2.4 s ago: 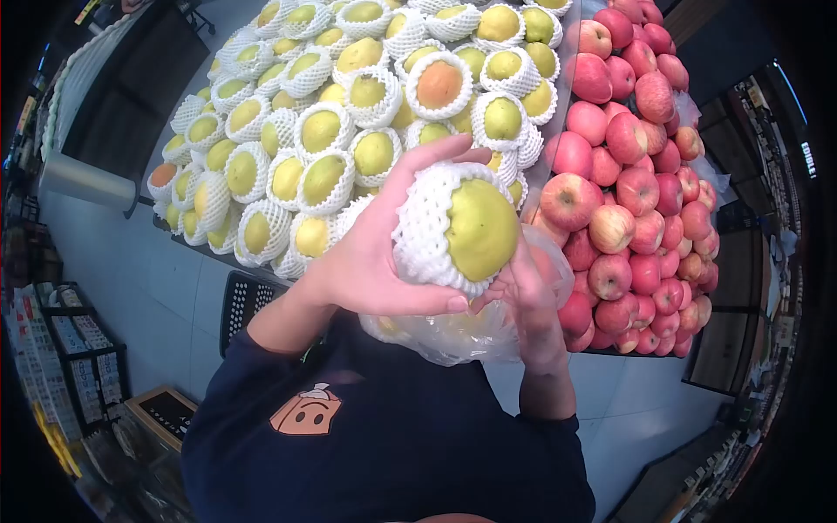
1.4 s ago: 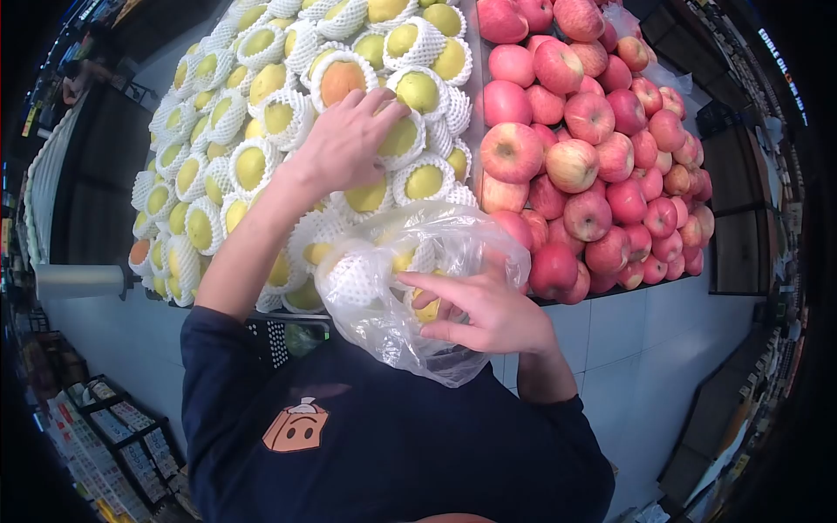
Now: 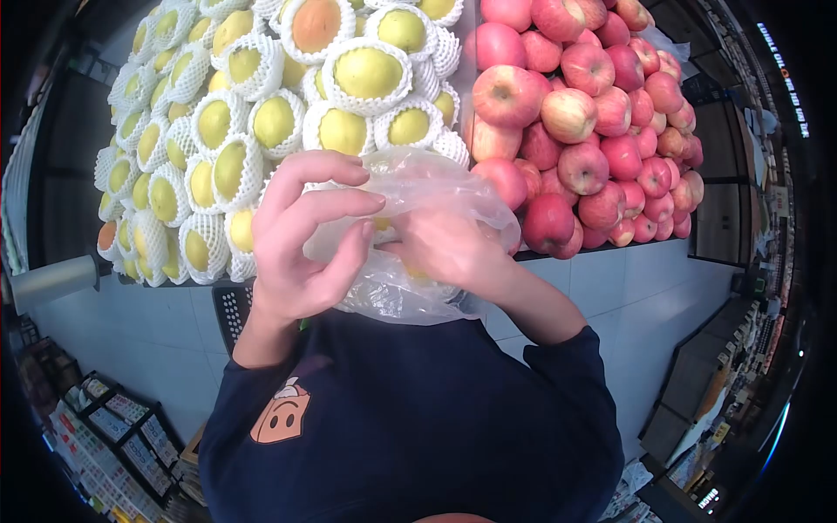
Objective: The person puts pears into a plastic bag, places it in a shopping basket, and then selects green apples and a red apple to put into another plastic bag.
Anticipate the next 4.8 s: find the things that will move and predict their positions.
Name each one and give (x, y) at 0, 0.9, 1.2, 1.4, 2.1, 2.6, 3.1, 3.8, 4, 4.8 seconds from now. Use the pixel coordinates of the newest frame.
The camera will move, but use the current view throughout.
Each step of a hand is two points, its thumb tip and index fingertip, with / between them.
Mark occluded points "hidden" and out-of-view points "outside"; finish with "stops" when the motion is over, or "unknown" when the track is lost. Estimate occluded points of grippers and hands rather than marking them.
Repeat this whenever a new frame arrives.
yellow pear in white foam net: hidden (431, 256) (429, 237) (439, 223) (383, 166) (407, 200) (469, 49) (447, 55) stops
yellow-orange pear in white foam net: hidden hidden hidden hidden hidden hidden hidden (355, 211) (355, 211) (412, 227)
clear plastic bag: (416, 238) (422, 236) (430, 241) (417, 241) (400, 250) (414, 275) (429, 228) (397, 234) (377, 235) (418, 272)
left hand: (358, 224)/(373, 203) (379, 268)/(418, 255) (390, 262)/(402, 197) (381, 258)/(397, 175) (362, 206)/(355, 119) (410, 289)/(349, 150) (364, 289)/(404, 283) (312, 258)/(319, 156) (284, 256)/(304, 147) (323, 218)/(360, 167)
right hand: (385, 247)/(396, 224) (397, 237)/(385, 194) (412, 232)/(401, 171) (428, 202)/(419, 159) (508, 195)/(451, 137) (394, 247)/(427, 119) (468, 80)/outside (441, 67)/outside (447, 251)/(416, 225) (426, 280)/(413, 167)

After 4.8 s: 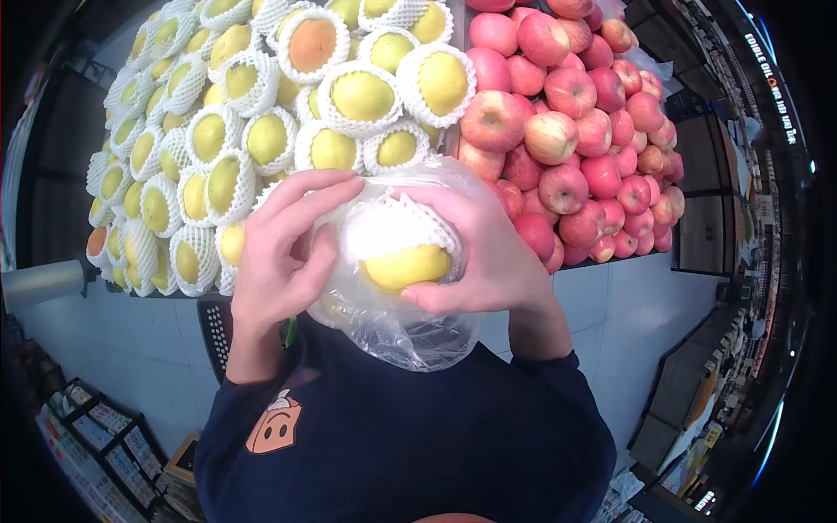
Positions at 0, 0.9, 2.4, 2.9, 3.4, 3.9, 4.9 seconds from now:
yellow-orange pear in white foam net: (402, 246) (357, 183) outside (433, 17) stops
orange-red pear in white foam net: (400, 264) (400, 264) (400, 264) (400, 264) (400, 282) (405, 276) (390, 212)
clear plastic bag: (405, 288) (394, 294) (397, 263) (394, 266) (384, 278) (388, 292) (399, 298)
left hand: (316, 236)/(353, 188) (335, 216)/(332, 150) (362, 273)/(333, 197) (305, 249)/(337, 235) (304, 253)/(342, 229) (306, 253)/(344, 222) (386, 249)/(351, 163)
right hand: (413, 296)/(402, 190) (403, 238)/(409, 158) outside (449, 14)/outside (404, 293)/(396, 267) (425, 301)/(396, 241) (439, 227)/(405, 157)

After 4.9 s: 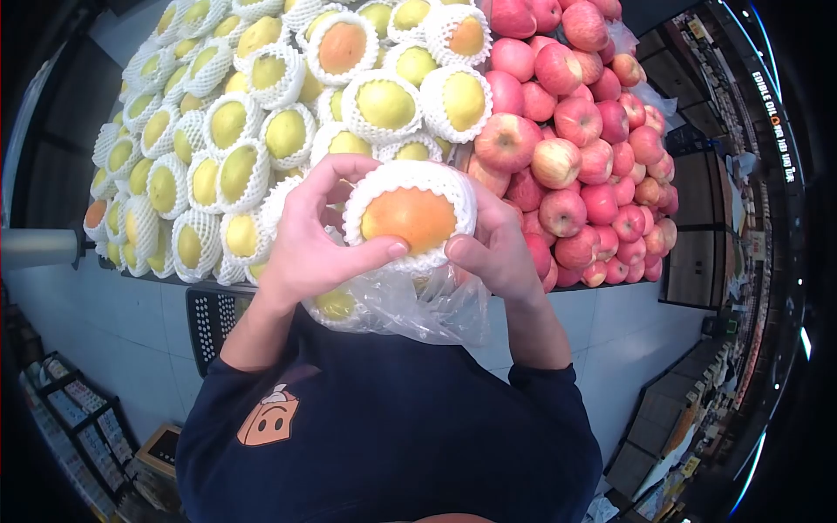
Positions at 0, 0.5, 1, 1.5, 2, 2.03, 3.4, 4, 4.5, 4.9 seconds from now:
orange-red pear in white foam net: (409, 216) (371, 193) (307, 133) stops
yellow-green pear in white foam net: (335, 303) (335, 303) (335, 303) (335, 303) (330, 296) (330, 296) (395, 358) (334, 377) (334, 383) (375, 261)
clear plastic bag: (412, 298) (398, 296) (394, 264) (391, 267) (396, 270) (397, 270) (425, 334) (293, 386) (262, 404) (268, 405)
left hand: (403, 251)/(375, 166) (371, 233)/(350, 135) (316, 159)/(282, 103) (280, 179)/(260, 139) (263, 191)/(255, 165) (264, 193)/(256, 167) (292, 425)/(292, 423) (187, 426)/(190, 419) (197, 438)/(198, 432) (208, 448)/(211, 446)
right hand: (459, 232)/(427, 166) (447, 226)/(417, 186) (405, 278)/(402, 263) (339, 298)/(330, 253) (344, 294)/(331, 262) (345, 295)/(332, 262) (441, 380)/(363, 313) (352, 402)/(322, 350) (355, 392)/(322, 366) (364, 284)/(394, 239)

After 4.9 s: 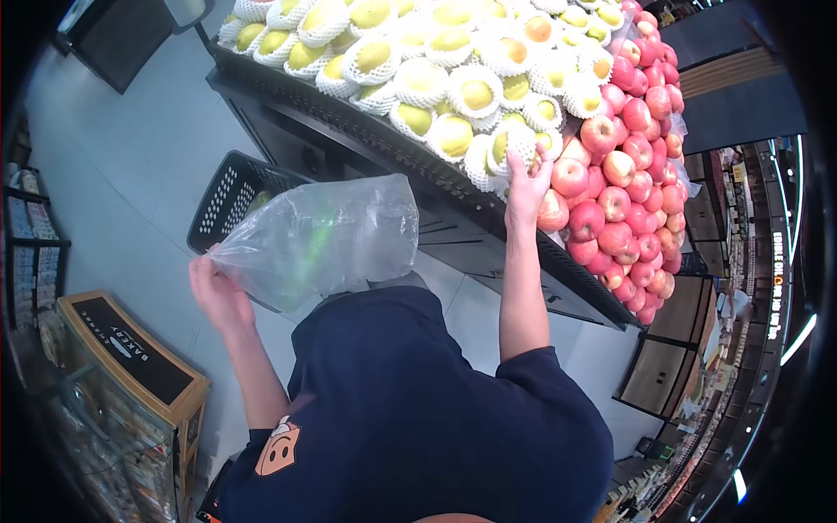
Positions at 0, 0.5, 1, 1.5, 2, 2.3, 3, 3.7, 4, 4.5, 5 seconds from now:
yellow-green pear in white foam net: (511, 149) (510, 129) stops
clear plastic bag: (320, 239) (384, 215) (402, 207) (434, 167) (393, 206) (402, 217) (431, 198) (569, 104) (562, 107) (590, 109) (543, 145)
left hand: (203, 259)/(207, 258) (277, 205)/(277, 210) (347, 190)/(334, 188) (414, 233)/(359, 152) (368, 204)/(368, 151) (421, 232)/(418, 181) (455, 176)/(461, 183) (402, 132)/(388, 108) (398, 158)/(387, 140) (453, 189)/(450, 167) (445, 201)/(445, 186)
right hand: (510, 151)/(532, 140) (514, 140)/(534, 126) (424, 214)/(415, 183) (468, 186)/(455, 170) (416, 244)/(402, 219) (417, 254)/(415, 248) (415, 268)/(472, 163) (566, 154)/(581, 132) (570, 156)/(570, 143) (601, 121)/(599, 103) (548, 132)/(549, 143)

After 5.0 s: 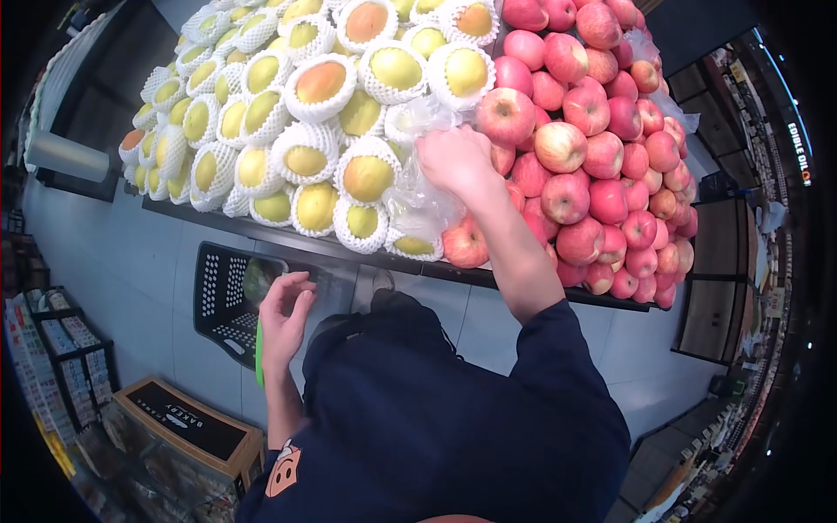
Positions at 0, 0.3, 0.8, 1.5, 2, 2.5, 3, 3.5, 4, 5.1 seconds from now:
black shopping basket with green handle: (249, 301) (249, 301) (249, 301) (244, 297) (234, 292) (207, 274) (186, 254) (173, 224) (171, 187) (194, 124)
left hand: (309, 293)/(306, 277) (321, 295)/(318, 277) (437, 247)/(431, 222) (248, 340)/(258, 351) (223, 341)/(231, 347) (178, 322)/(184, 328) (138, 291)/(146, 298) (120, 252)/(122, 259) (111, 211)/(113, 217) (127, 129)/(128, 132)
right hand: (422, 151)/(438, 158) (438, 138)/(439, 116) (441, 153)/(433, 133) (257, 320)/(257, 317) (226, 326)/(240, 322) (188, 308)/(197, 304) (154, 282)/(163, 281) (131, 250)/(140, 252) (121, 215)/(127, 217) (131, 136)/(134, 140)

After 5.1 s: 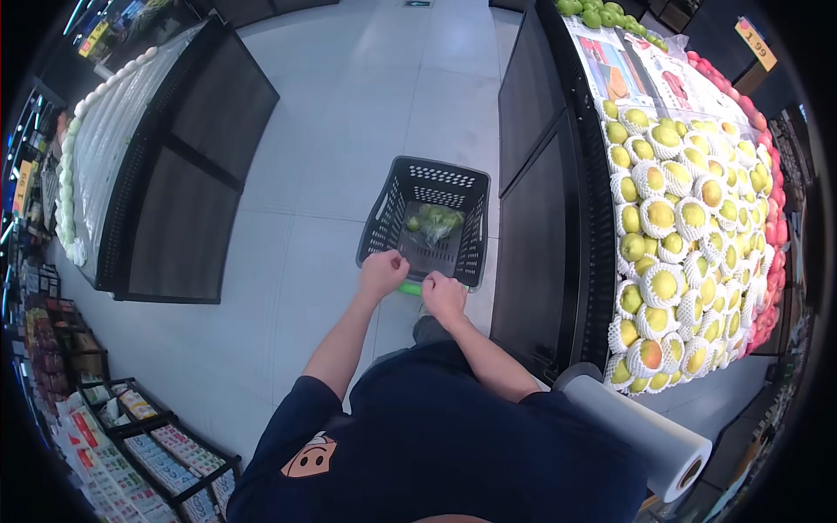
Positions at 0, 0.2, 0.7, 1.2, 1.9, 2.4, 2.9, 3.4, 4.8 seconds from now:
black shopping basket with green handle: (428, 222) (438, 202) (452, 152) (439, 98) (456, 57) (468, 39) (474, 27) (474, 19) (473, 16)
left hand: (404, 260)/(400, 263) (402, 240)/(400, 242) (413, 187)/(409, 194) (426, 129)/(423, 137) (443, 77)/(438, 83) (454, 52)/(448, 59) (460, 40)/(454, 46) (466, 28)/(460, 34) (465, 24)/(460, 29)
right hand: (430, 278)/(429, 280) (432, 256)/(431, 259) (448, 201)/(444, 204) (461, 141)/(459, 144) (474, 85)/(472, 89) (477, 60)/(475, 65) (480, 42)/(478, 46) (553, 12)/(565, 10) (555, 19)/(562, 20)

